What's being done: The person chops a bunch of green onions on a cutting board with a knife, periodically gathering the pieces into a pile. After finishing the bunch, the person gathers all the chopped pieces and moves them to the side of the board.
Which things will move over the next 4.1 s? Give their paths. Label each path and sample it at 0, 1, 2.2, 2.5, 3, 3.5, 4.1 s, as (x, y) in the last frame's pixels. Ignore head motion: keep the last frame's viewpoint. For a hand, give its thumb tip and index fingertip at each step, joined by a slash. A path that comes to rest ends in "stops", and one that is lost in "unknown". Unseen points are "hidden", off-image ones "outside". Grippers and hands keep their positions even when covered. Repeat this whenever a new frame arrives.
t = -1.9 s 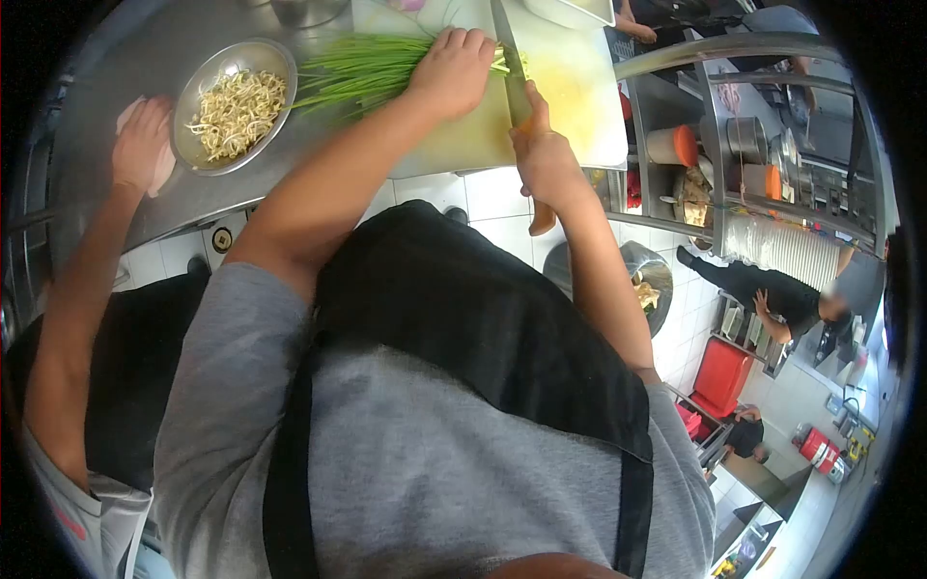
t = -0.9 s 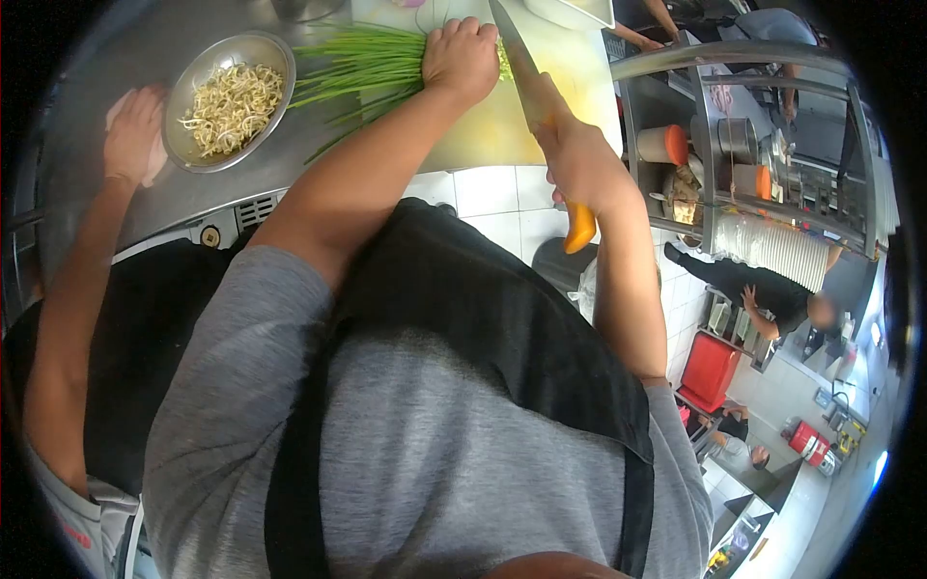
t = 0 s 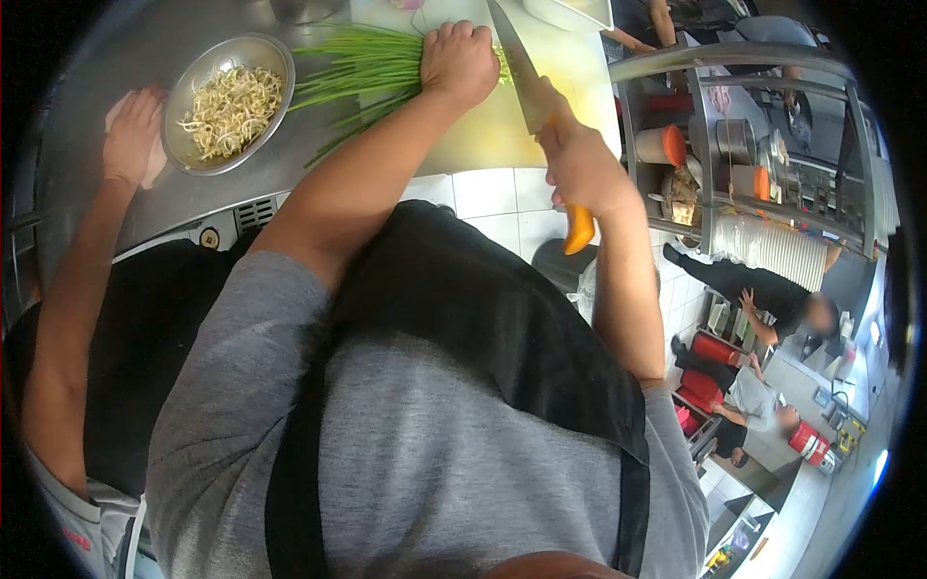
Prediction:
chef's knife with orange handle: (536, 107) (510, 102) (507, 102) (522, 104) (515, 106) (503, 102) (529, 106)
left hand: (487, 51)/(482, 46) (488, 53)/(482, 46) (478, 54)/(477, 42) (477, 56)/(477, 44) (480, 55)/(477, 43) (478, 53)/(476, 43) (504, 64)/(492, 34)
right hand: (542, 127)/(547, 92) (506, 129)/(526, 86) (504, 129)/(522, 87) (519, 122)/(535, 82) (512, 132)/(529, 86) (497, 128)/(521, 85) (525, 134)/(546, 91)

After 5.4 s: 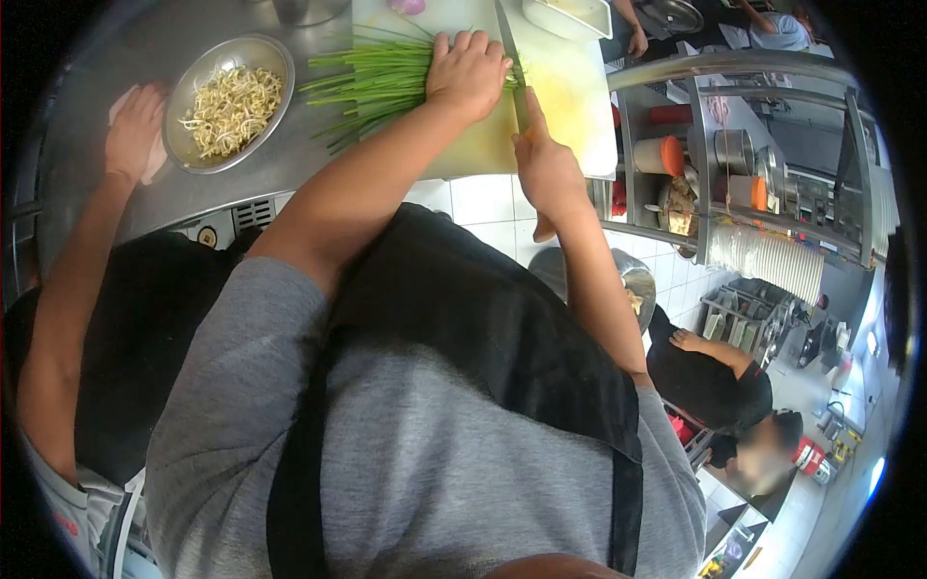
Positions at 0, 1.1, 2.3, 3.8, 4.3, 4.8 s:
left hand: (506, 63)/(496, 51) (499, 61)/(497, 59) (490, 61)/(485, 53) (484, 63)/(484, 52) (488, 64)/(484, 52) (463, 79)/(470, 53)
right hand: (518, 140)/(536, 91) (525, 139)/(537, 99) (527, 124)/(538, 83) (505, 125)/(522, 81) stops

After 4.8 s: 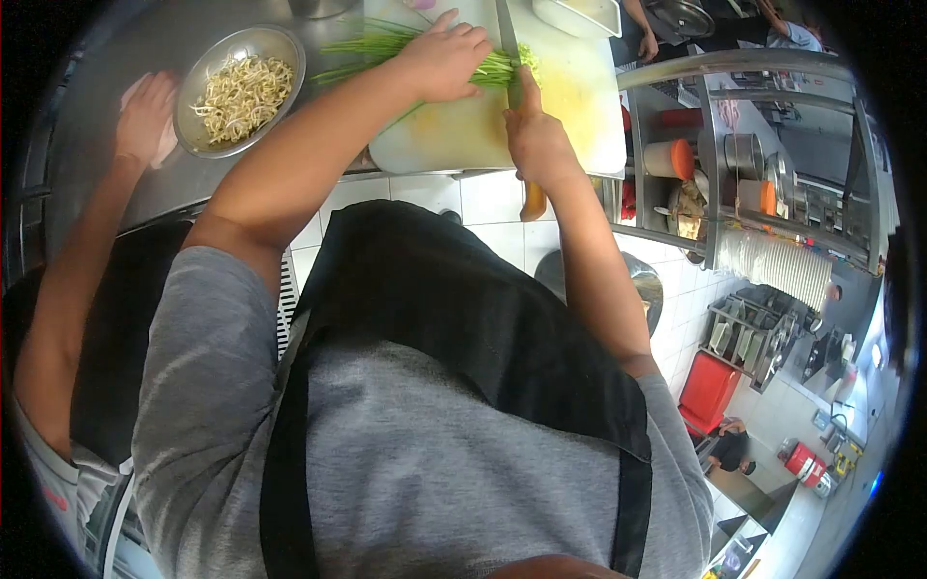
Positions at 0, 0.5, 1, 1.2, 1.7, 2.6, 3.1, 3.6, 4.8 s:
left hand: (472, 72)/(479, 47) (495, 76)/(487, 53) (492, 56)/(492, 49) (492, 55)/(494, 47) (493, 54)/(492, 47) (491, 52)/(488, 48) (491, 52)/(487, 47) (487, 51)/(483, 48) (482, 53)/(482, 49)
right hand: (507, 116)/(532, 76) (509, 114)/(532, 73) (519, 106)/(536, 66) (527, 109)/(542, 69) (525, 104)/(539, 68) (518, 105)/(534, 66) (511, 115)/(531, 68) (499, 112)/(519, 67) (495, 114)/(509, 63)

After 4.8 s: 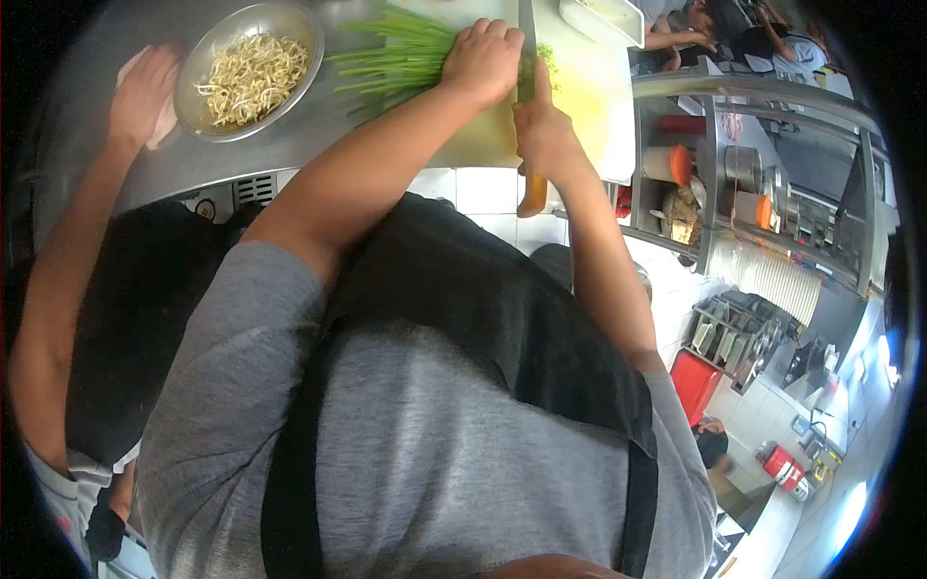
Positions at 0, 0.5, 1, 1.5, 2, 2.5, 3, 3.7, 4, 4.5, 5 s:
chef's knife with orange handle: (527, 85) (533, 77) (541, 81) (522, 85) (546, 91) (544, 90) (539, 89) (560, 82) (557, 95) (555, 86) (544, 87)
left hand: (508, 52)/(509, 47) (510, 51)/(509, 44) (509, 51)/(508, 46) (504, 52)/(506, 41) (528, 59)/(521, 35) (505, 80)/(509, 47) (533, 59)/(515, 40) (521, 48)/(516, 44) stops
right hand: (516, 114)/(536, 65) (528, 104)/(550, 60) (535, 113)/(553, 66) (513, 109)/(539, 65) (540, 115)/(565, 79) (536, 116)/(560, 74) (533, 117)/(554, 72) (566, 99)/(577, 61) (557, 118)/(568, 79) (553, 109)/(569, 66) (544, 143)/(552, 75)

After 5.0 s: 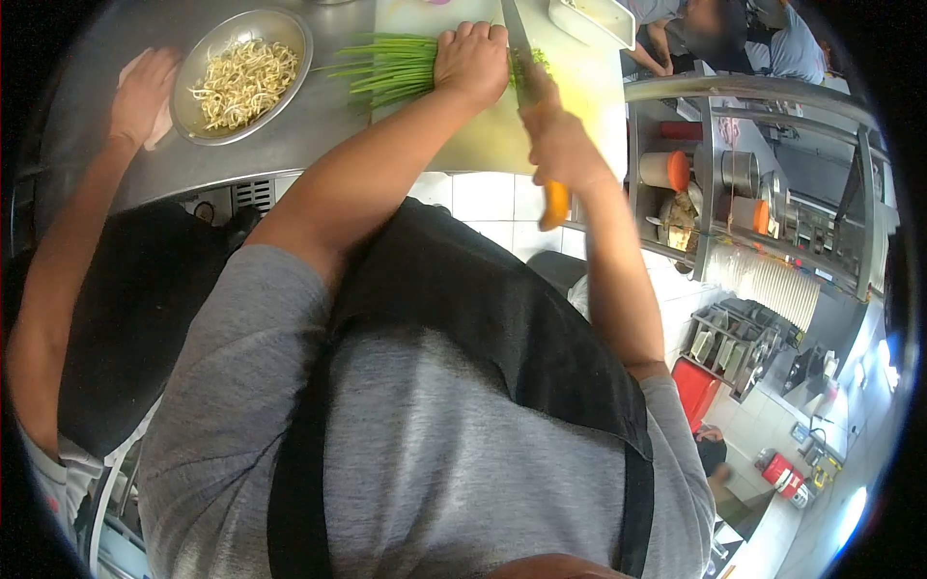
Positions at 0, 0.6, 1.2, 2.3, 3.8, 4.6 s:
left hand: (501, 50)/(496, 45) (498, 52)/(495, 44) (491, 52)/(491, 42) (472, 86)/(479, 48) (501, 71)/(486, 50) (491, 51)/(492, 46)
right hand: (529, 146)/(537, 77) (520, 122)/(534, 66) (513, 122)/(525, 71) (507, 112)/(521, 68) (509, 108)/(536, 68) (520, 112)/(536, 65)

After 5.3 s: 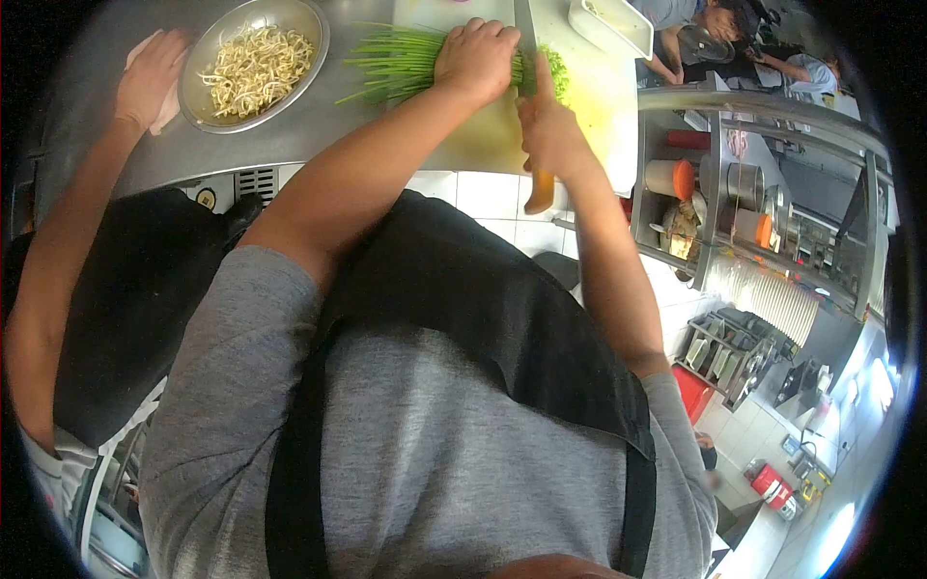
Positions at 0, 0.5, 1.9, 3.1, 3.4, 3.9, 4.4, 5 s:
chef's knife with orange handle: (529, 81) (539, 77) (523, 70) (590, 100) (599, 125) (603, 147) (605, 152) (603, 128)
bunch of green onions: (429, 61) (427, 59) (424, 58) (499, 79) stops
left hand: (509, 50)/(506, 48) (503, 51)/(502, 47) (503, 49)/(499, 46) (534, 41)/(532, 33) (533, 49)/(532, 43) (525, 41)/(521, 38) (530, 31)/(530, 30) (798, 206)/(809, 204)
right hand: (520, 110)/(544, 64) (529, 111)/(544, 62) (518, 98)/(538, 59) (577, 122)/(610, 86) (587, 149)/(621, 112) (594, 169)/(626, 133) (598, 176)/(630, 139) (566, 176)/(608, 141)

